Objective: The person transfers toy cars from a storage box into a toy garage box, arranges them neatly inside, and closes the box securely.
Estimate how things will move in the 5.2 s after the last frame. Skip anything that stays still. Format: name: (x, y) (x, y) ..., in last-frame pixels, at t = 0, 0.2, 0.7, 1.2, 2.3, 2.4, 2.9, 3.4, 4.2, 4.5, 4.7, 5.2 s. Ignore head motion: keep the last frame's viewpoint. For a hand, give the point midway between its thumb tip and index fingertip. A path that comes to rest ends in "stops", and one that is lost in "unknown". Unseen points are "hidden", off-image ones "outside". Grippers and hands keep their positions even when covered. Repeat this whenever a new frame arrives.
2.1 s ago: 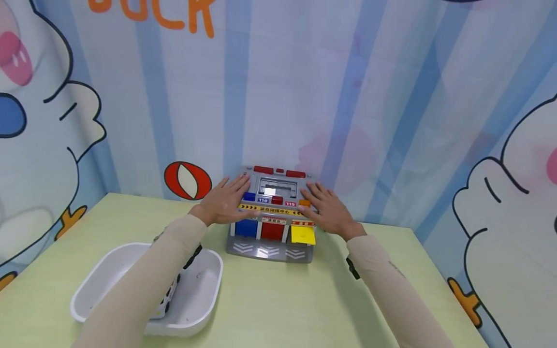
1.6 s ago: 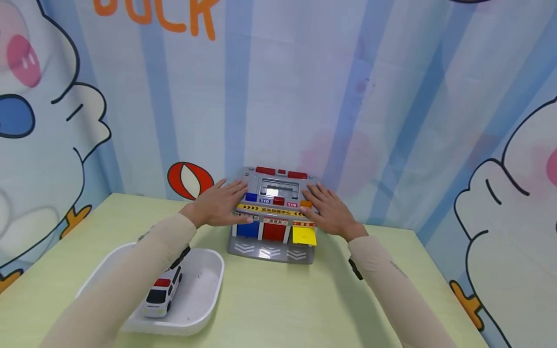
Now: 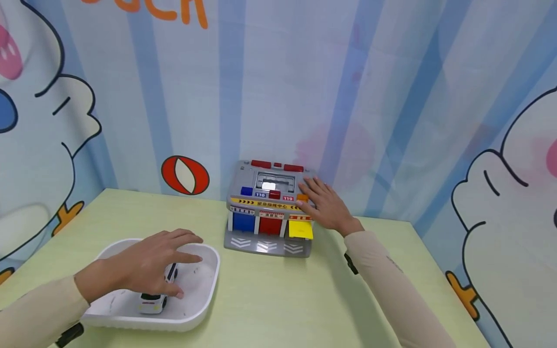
white toy ambulance: (158, 288) (158, 288) (161, 287) (160, 288) (168, 283) (171, 279) (183, 262) (195, 255) (230, 251) (241, 251) (248, 252) (260, 253)
left hand: (202, 270) (194, 280) (184, 294) (182, 297) (185, 295) (186, 292) (197, 273) (206, 267) (240, 265) (248, 265) (254, 266) (266, 266)

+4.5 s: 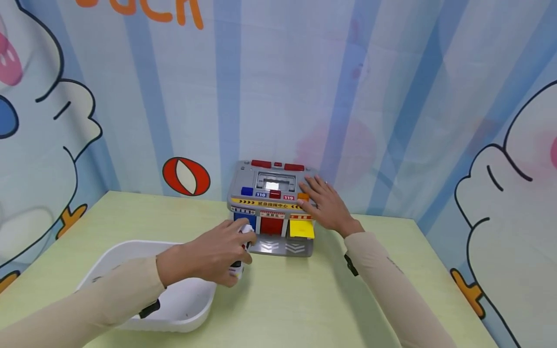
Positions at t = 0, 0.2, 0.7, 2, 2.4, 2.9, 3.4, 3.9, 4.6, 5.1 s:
white toy ambulance: (241, 251) (248, 252) (261, 253) (289, 271) (295, 267) (296, 259) (297, 257) hidden hidden hidden
left hand: (250, 265) (256, 266) (268, 266) (291, 283) (297, 277) (302, 268) (302, 263) (302, 249) stops

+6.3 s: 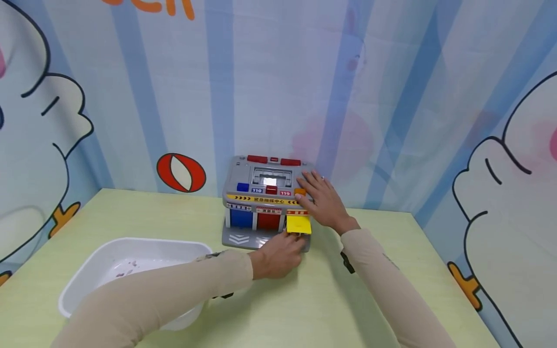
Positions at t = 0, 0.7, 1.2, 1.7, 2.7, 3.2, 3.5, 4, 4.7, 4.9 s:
left hand: (294, 251) (289, 258) (296, 270) (296, 267) (296, 257) (298, 256) (305, 264) (300, 262) stops

